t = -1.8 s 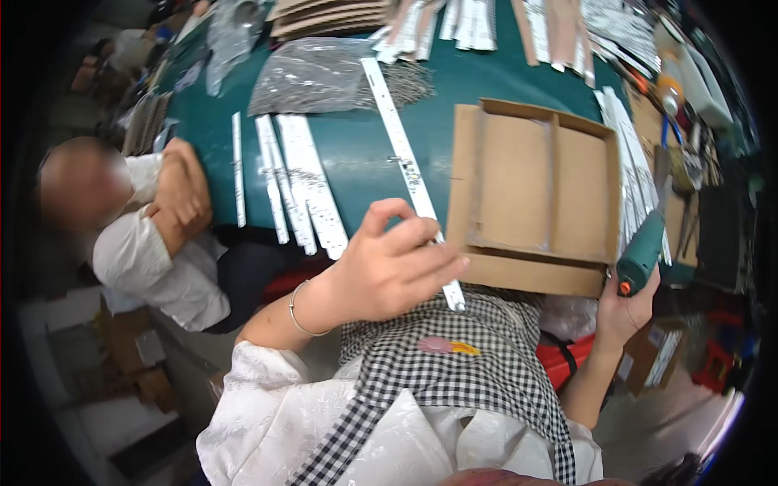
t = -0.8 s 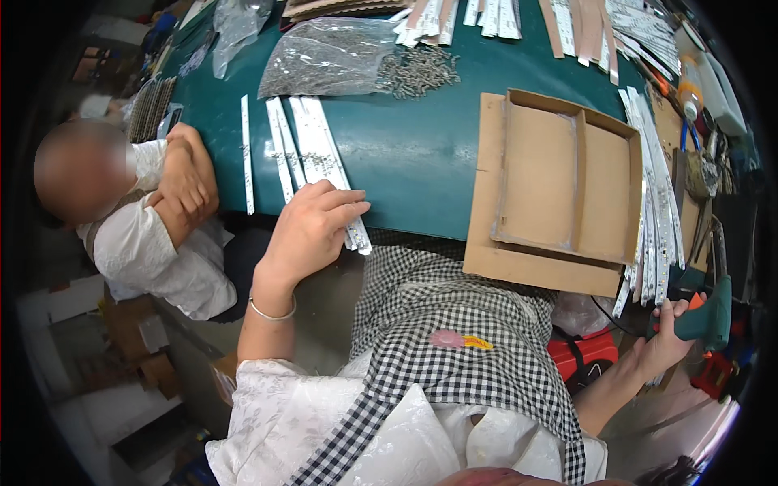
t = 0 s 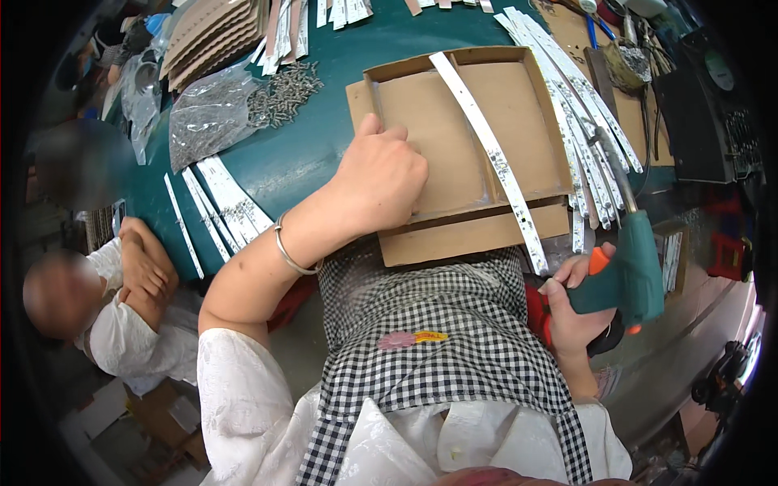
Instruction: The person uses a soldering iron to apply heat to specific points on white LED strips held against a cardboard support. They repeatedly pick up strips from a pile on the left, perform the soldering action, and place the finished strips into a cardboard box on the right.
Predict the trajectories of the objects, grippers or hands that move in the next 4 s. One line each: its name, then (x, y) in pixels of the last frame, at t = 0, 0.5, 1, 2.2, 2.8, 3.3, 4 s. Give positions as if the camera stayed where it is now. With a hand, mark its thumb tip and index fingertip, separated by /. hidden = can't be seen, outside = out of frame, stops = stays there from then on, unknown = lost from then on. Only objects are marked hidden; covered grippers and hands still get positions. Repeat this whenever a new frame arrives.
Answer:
green soldering gun: (636, 237) (581, 227) (586, 203) (575, 157) (525, 164) (527, 153) (529, 161)
white LED strip: (497, 158) (491, 161) (484, 164) (460, 170) stops
left hand: (402, 201)/(396, 189) (402, 195)/(395, 187) (407, 190)/(407, 188) (477, 236)/(478, 221) (477, 239)/(476, 218) (482, 236)/(483, 223) (475, 237)/(477, 220)
right hand: (548, 280)/(600, 237) (523, 258)/(534, 256) (513, 263)/(543, 218) (505, 234)/(515, 202) (489, 242)/(499, 196) (501, 226)/(502, 215) (491, 234)/(493, 212)

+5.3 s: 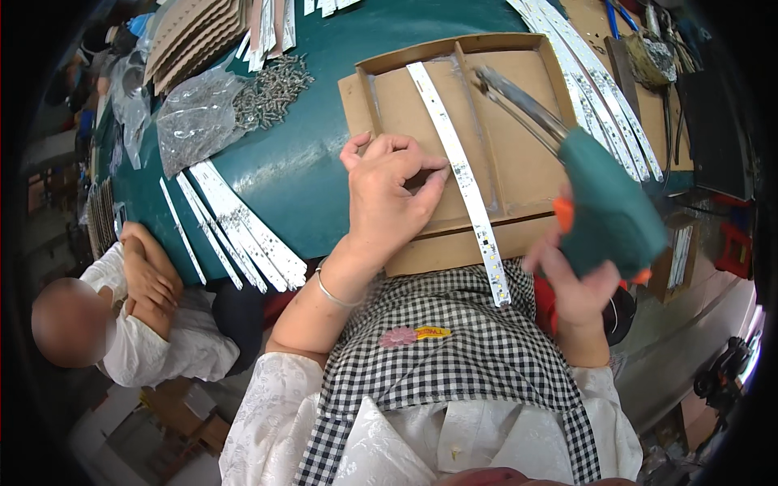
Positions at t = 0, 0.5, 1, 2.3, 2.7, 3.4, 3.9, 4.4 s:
green soldering gun: (596, 176) (589, 219) (591, 212) (676, 235) (697, 297) (618, 134) (642, 127) (707, 206)
white LED strip: (463, 174) (463, 174) (463, 174) (463, 174) (463, 175) (236, 215) (237, 227) (224, 233)
left hand: (439, 173)/(439, 166) (443, 175)/(441, 168) (443, 174)/(441, 171) (429, 203)/(440, 187) (479, 269)/(507, 254) (314, 277)/(321, 255) (279, 257)/(287, 243) (278, 230)/(285, 215)
right hand: (538, 250)/(566, 194) (565, 291)/(581, 232) (567, 287)/(580, 231) (632, 315)/(646, 242) (627, 290)/(672, 271) (604, 177)/(633, 146) (612, 175)/(642, 147) (626, 246)/(670, 209)

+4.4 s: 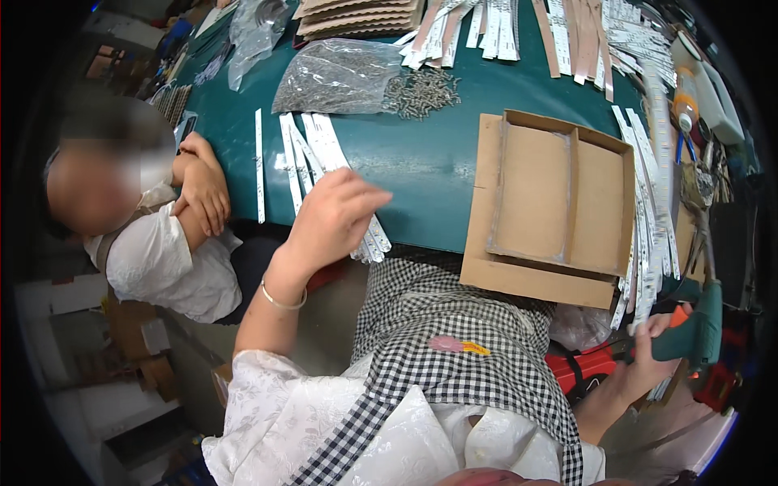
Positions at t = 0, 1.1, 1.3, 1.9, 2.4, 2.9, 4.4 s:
green soldering gun: (709, 304) (635, 294) (653, 261) (617, 236) (641, 246) (641, 245) (599, 238)
white LED strip: (658, 200) (552, 224) (552, 224) (552, 224) (552, 224) (552, 224) (543, 229)
small dark electronic component: hidden hidden (540, 258) (550, 265) (557, 270) hidden (536, 219)
left hand: (374, 203)/(391, 193) (511, 216)/(515, 191) (530, 268)/(555, 230) (548, 285)/(580, 252) (544, 271)/(552, 263) (525, 236)/(534, 231) (521, 219)/(533, 214)
right hand: (640, 324)/(680, 303) (570, 320)/(605, 294) (571, 296)/(613, 259) (551, 272)/(565, 265) (561, 268)/(576, 278) (569, 267)/(580, 271) (548, 283)/(579, 255)

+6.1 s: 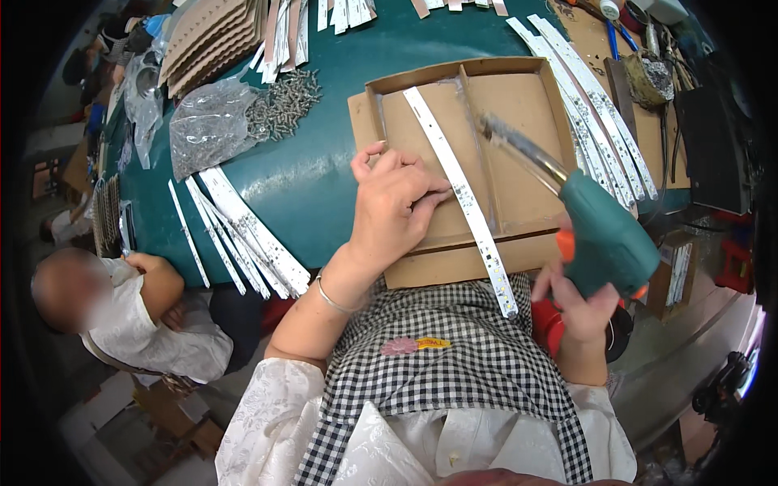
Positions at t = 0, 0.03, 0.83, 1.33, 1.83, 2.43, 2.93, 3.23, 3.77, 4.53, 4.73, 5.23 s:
green soldering gun: (592, 209) (595, 216) (574, 240) (574, 236) (614, 232) (583, 235) (637, 234) (654, 240) (678, 260) (667, 196) (680, 198) (694, 186)
white LED strip: (466, 194) (466, 194) (466, 194) (466, 194) (466, 194) (466, 194) (466, 194) (466, 194) (464, 195) (256, 233) (240, 238) (244, 231)
left hand: (438, 192)/(442, 189) (437, 193)/(442, 189) (436, 192)/(442, 188) (434, 191)/(442, 187) (437, 189)/(443, 189) (438, 189)/(442, 185) (436, 189)/(442, 184) (436, 190)/(440, 183) (480, 288)/(504, 274) (329, 287)/(336, 269) (294, 265)/(300, 254) (291, 267)/(301, 251)
right hand: (544, 280)/(567, 222) (552, 286)/(574, 224) (553, 303)/(561, 261) (550, 300)/(563, 262) (582, 302)/(597, 237) (562, 302)/(573, 247) (601, 305)/(610, 240) (609, 312)/(620, 244) (609, 268)/(647, 255) (617, 218)/(640, 214) (624, 216)/(656, 199) (630, 210)/(663, 186)

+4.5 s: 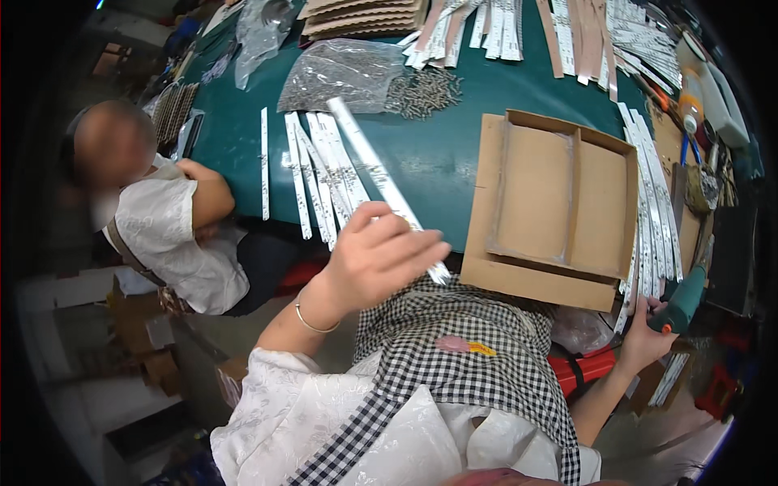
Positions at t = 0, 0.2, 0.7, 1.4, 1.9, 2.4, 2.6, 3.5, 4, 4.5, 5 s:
green soldering gun: (690, 289) (701, 293) (714, 284) (700, 361) (621, 322) (664, 310) (661, 281) (630, 246) (597, 244) stops
white LED strip: (383, 182) (343, 184) (345, 181) hidden hidden hidden hidden hidden hidden hidden hidden
white LED strip: hidden hidden (661, 199) (626, 226) (561, 230) (558, 228) (558, 228) (557, 227) (547, 229) stops
small dark electronic component: hidden hidden hidden hidden hidden (553, 291) (568, 301) (551, 243) (542, 217) stops
left hand: (421, 262)/(441, 247) (380, 232)/(396, 224) (374, 234)/(393, 223) (454, 100)/(451, 93) (505, 147)/(508, 136) (547, 286)/(550, 272) (554, 300)/(564, 288) (538, 241)/(549, 238) (531, 213)/(540, 212) stops
right hand: (647, 298)/(665, 299) (654, 297)/(681, 290) (660, 291)/(690, 280) (627, 345)/(678, 332) (563, 335)/(579, 327) (590, 342)/(631, 301) (567, 318)/(626, 271) (559, 287)/(584, 259) (551, 291)/(579, 256) (552, 283)/(578, 253) (552, 283)/(576, 253)

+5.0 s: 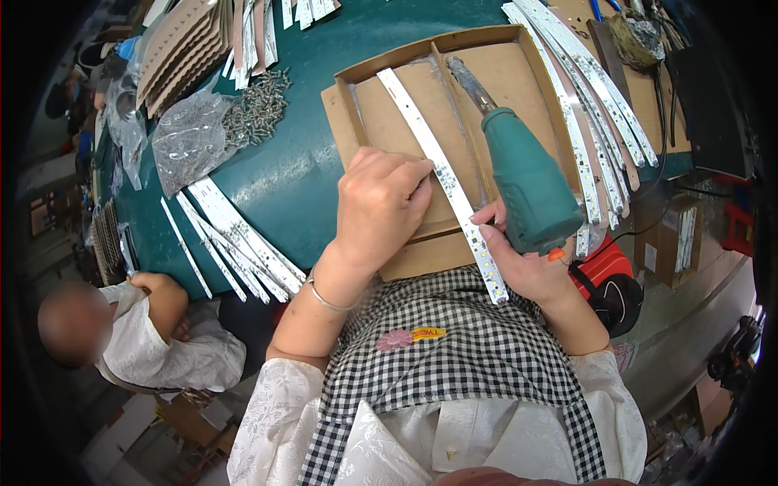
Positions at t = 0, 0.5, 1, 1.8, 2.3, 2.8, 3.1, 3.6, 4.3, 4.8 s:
green soldering gun: (519, 156) (515, 154) (522, 153) (589, 219) (586, 215) (622, 205) (654, 216) (656, 229) (653, 179) (695, 272)
white LED strip: (445, 176) (447, 177) (448, 177) (450, 175) (450, 175) (450, 175) (450, 175) (453, 177) (252, 241) (238, 241)
left hand: (423, 173)/(429, 167) (427, 175)/(431, 166) (425, 178)/(430, 172) (433, 174)/(430, 171) (431, 176)/(430, 172) (432, 175)/(430, 170) (427, 180)/(425, 170) (476, 272)/(501, 252) (327, 298)/(329, 281) (282, 277)/(289, 262)
right hand: (482, 231)/(495, 186) (480, 229)/(494, 181) (490, 223)/(494, 200) (560, 289)/(574, 230) (560, 281)/(574, 226) (588, 283)/(591, 220) (599, 291)/(618, 217) (586, 232)/(622, 214) (602, 194)/(626, 184) (601, 254)/(652, 238)

